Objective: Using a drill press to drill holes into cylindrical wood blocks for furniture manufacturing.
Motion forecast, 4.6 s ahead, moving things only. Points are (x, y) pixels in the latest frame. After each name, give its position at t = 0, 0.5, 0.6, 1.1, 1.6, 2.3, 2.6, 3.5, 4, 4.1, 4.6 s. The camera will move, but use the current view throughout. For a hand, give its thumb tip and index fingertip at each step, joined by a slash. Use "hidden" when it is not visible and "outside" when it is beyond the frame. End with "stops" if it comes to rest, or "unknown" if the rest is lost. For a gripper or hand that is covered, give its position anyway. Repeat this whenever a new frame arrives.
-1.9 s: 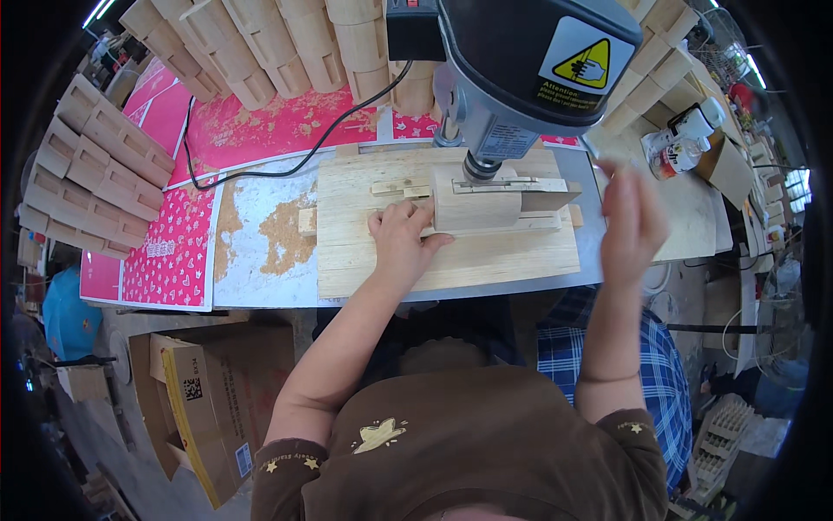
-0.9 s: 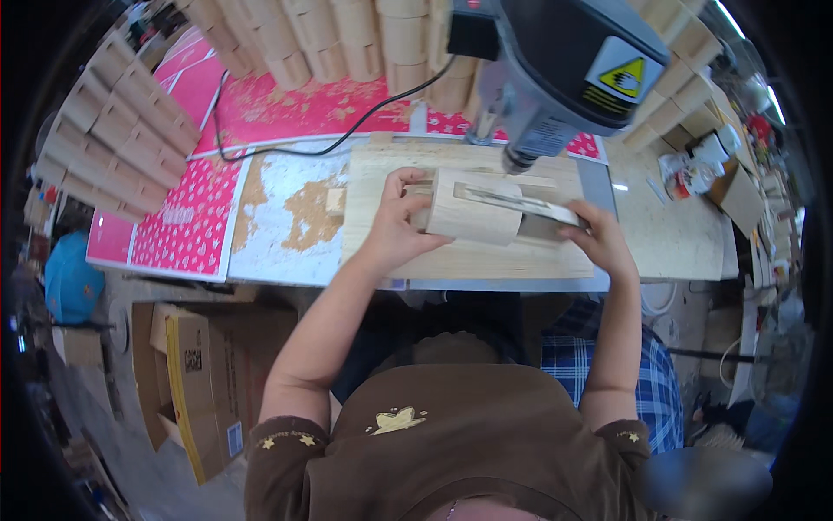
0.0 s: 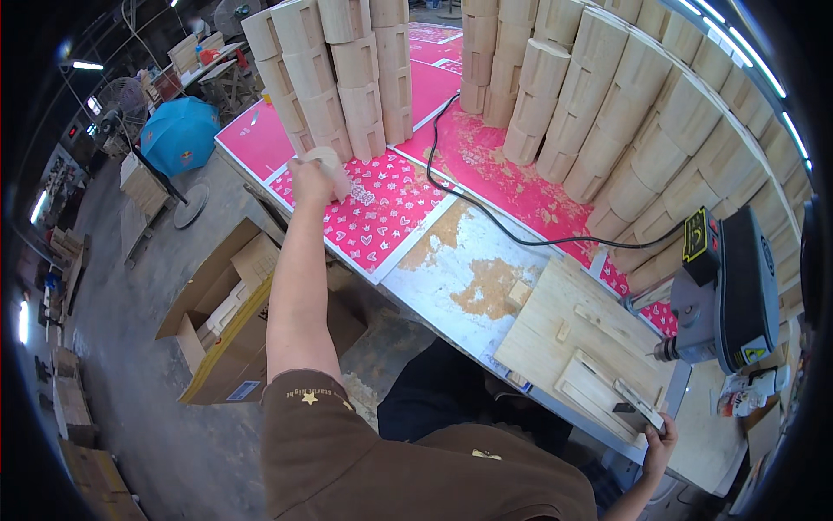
cylindrical wood block: (327, 173) (301, 158) stops
cylindrical wood block: (544, 68) (544, 68) (544, 68) (544, 68) (522, 72) (585, 377) (609, 393) (605, 354) (604, 352) (603, 352) (623, 361)
wooden drilling jig: (622, 406) (621, 414) (617, 415) (609, 412) (606, 412) (617, 406) (620, 407) (636, 375) (634, 375) (634, 375) (650, 385)
drill press feed handle: hidden hidden hidden hidden hidden hidden hidden (749, 351) (706, 381) (696, 378) (703, 378)
left hand: (326, 181)/(315, 165) (302, 166)/(290, 148) (303, 161)/(288, 145) (515, 97)/(488, 62) (539, 95)/(502, 61) (552, 388)/(582, 345) (575, 401)/(613, 350) (564, 365)/(583, 335) (565, 366)/(582, 340) (566, 366)/(575, 345) (582, 373)/(593, 353)
right hand: (647, 429)/(656, 417) (645, 442)/(653, 430) (643, 444)/(652, 432) (635, 448)/(645, 435) (628, 444)/(639, 433) (642, 419)/(649, 406) (631, 419)/(639, 405) (741, 351)/(745, 336) (696, 403)/(695, 397) (678, 401)/(681, 392) (771, 292)/(765, 285)

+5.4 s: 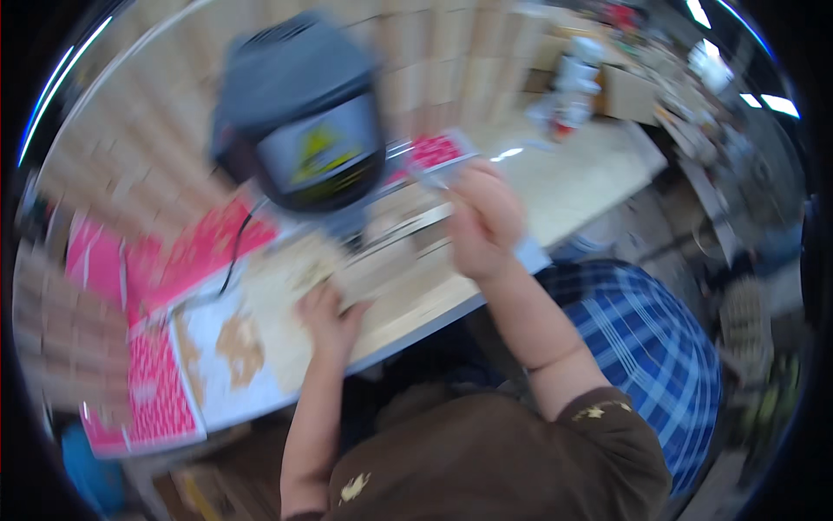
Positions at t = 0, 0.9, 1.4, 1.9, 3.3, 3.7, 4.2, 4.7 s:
cylindrical wood block: (375, 264) (330, 337) (320, 354) (372, 280) (357, 267) (385, 252) stops
wooden drilling jig: (428, 238) (412, 291) (416, 300) (431, 256) (412, 244) (437, 230) stops
left hand: (366, 305)/(342, 291) (316, 370)/(302, 354) (291, 357)/(298, 375) (371, 336)/(341, 302) (350, 314)/(327, 283) (374, 298)/(356, 280) stops
right hand: (440, 197)/(442, 202) (446, 272)/(443, 247) (449, 279)/(445, 257) (440, 253)/(436, 227) (441, 218)/(433, 212) (417, 24)/(417, 32) (436, 227)/(425, 223) (412, 53)/(407, 40)

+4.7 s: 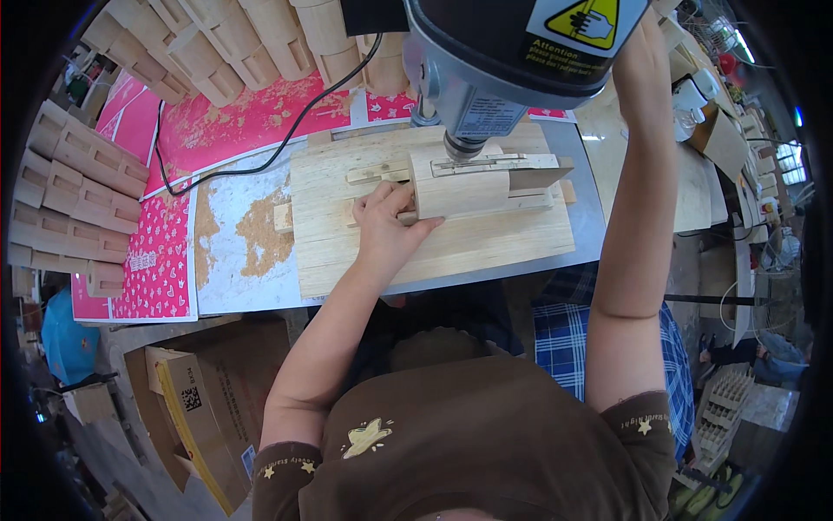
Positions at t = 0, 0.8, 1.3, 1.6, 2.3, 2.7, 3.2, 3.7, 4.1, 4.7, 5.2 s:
cylindrical wood block: (461, 181) (375, 285) (362, 280) (433, 250) (425, 180) (427, 182) (433, 179) (466, 178) (467, 176) (462, 176) (286, 237)
wooden drilling jig: (523, 180) (470, 260) (485, 250) (496, 241) (492, 180) (495, 182) (501, 181) (529, 179) (528, 178) (525, 178) (488, 223)
left hand: (434, 223)/(424, 194) (342, 318)/(323, 309) (330, 272)/(329, 288) (399, 258)/(391, 257) (412, 229)/(387, 187) (411, 231)/(387, 185) (413, 229)/(391, 182) (442, 225)/(425, 177) (442, 221)/(422, 178) (439, 219)/(421, 184) (281, 268)/(264, 234)
right hand: outside (506, 248)/(515, 223) (523, 243)/(531, 218) (507, 239)/(513, 213) (535, 145)/(553, 104) (615, 4)/outside (561, 172)/(550, 156) (639, 10)/(621, 20) (562, 178)/(550, 163) (591, 27)/(582, 18) (544, 228)/(546, 207)

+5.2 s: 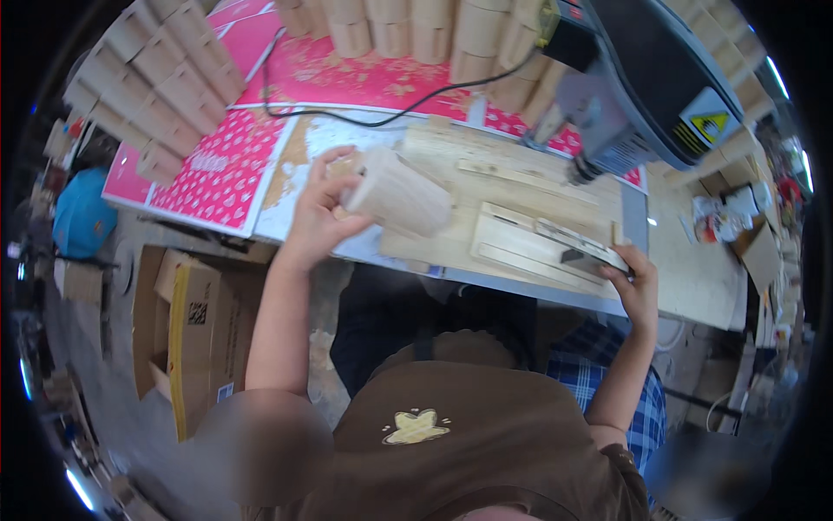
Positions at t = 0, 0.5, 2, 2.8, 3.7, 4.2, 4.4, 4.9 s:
cylindrical wood block: (400, 193) (249, 173) (136, 149) stops
cylindrical wood block: (346, 9) (346, 9) outside (413, 156) (501, 227) (544, 218) (526, 202) (514, 199)
wooden drilling jig: (557, 253) (549, 256) (550, 273) (538, 266) (565, 254) (583, 236) (573, 220) (566, 216)
left hand: (373, 221)/(370, 184) (263, 193)/(222, 176) (350, 30)/(310, 6) (383, 202)/(382, 125) (460, 254)/(488, 195) (500, 246)/(494, 198) (495, 240)/(491, 196) (485, 235)/(487, 197)
right hand: (601, 272)/(608, 255) (597, 275)/(613, 250) (592, 302)/(602, 285) (584, 291)/(593, 274) (599, 270)/(605, 253) (597, 245)/(613, 225) (587, 226)/(602, 205) (729, 103)/(717, 92)

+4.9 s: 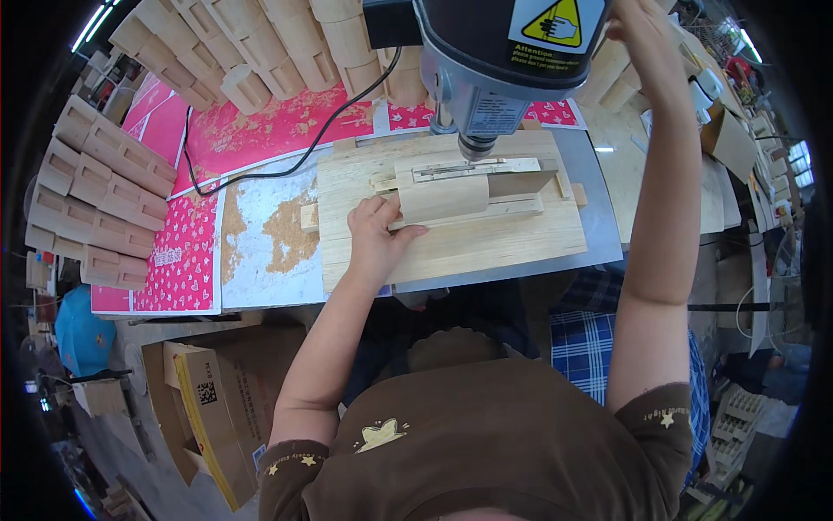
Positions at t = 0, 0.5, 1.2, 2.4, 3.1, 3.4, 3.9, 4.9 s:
cylindrical wood block: (441, 189) (449, 191) (482, 186) (482, 186) (397, 243) (466, 220) (451, 186) (449, 192)
wooden drilling jig: (505, 185) (511, 187) (541, 183) (540, 183) (498, 229) (520, 221) (507, 188) (512, 189)
left hand: (429, 232)/(417, 195) (425, 234)/(415, 198) (455, 226)/(448, 197) (462, 227)/(447, 199) (365, 234)/(368, 257) (437, 234)/(428, 227) (425, 234)/(414, 192) (425, 234)/(415, 195)
right hand: outside (571, 174)/(563, 162) outside/(593, 2) (565, 117)/(560, 99) (530, 226)/(537, 203) (529, 223)/(533, 199) (514, 185)/(516, 135) (557, 169)/(551, 153)

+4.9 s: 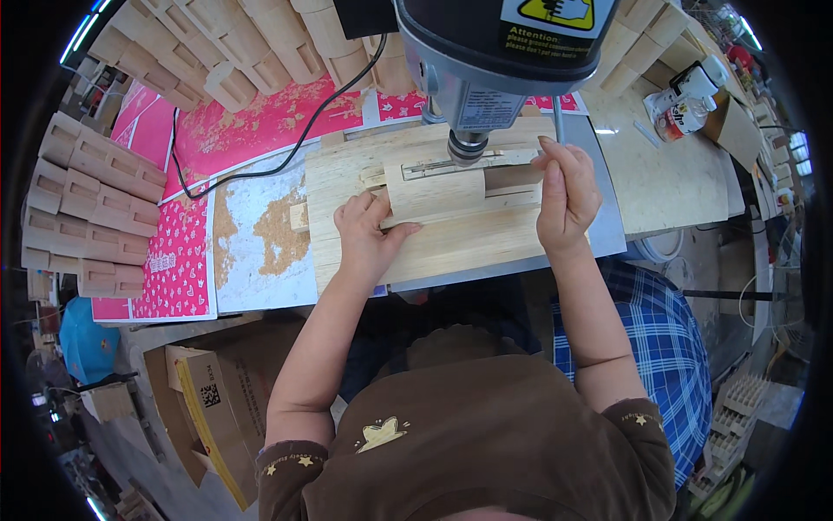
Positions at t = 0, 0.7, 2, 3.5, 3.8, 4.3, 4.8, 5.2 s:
cylindrical wood block: (436, 186) (464, 178) (401, 207) (430, 184) (435, 184) (433, 188) (462, 179) (472, 175)
wooden drilling jig: (501, 180) (526, 171) (503, 191) (495, 176) (501, 178) (500, 179) (524, 172) (530, 172)
drill press feed handle: (558, 121) (592, 89) hidden hidden hidden (561, 126) (599, 54) (561, 124)
left hand: (414, 232)/(400, 193) (441, 222)/(431, 191) (379, 237)/(367, 222) (413, 231)/(401, 192) (412, 232)/(401, 194) (413, 232)/(402, 194) (444, 220)/(435, 191) (446, 220)/(436, 189)
right hand: (548, 161)/(541, 145) (628, 69)/(607, 72) (535, 187)/(538, 164) (639, 3)/outside (608, 4)/(599, 7) (563, 151)/(556, 140) (624, 12)/(607, 21) (550, 164)/(546, 155)

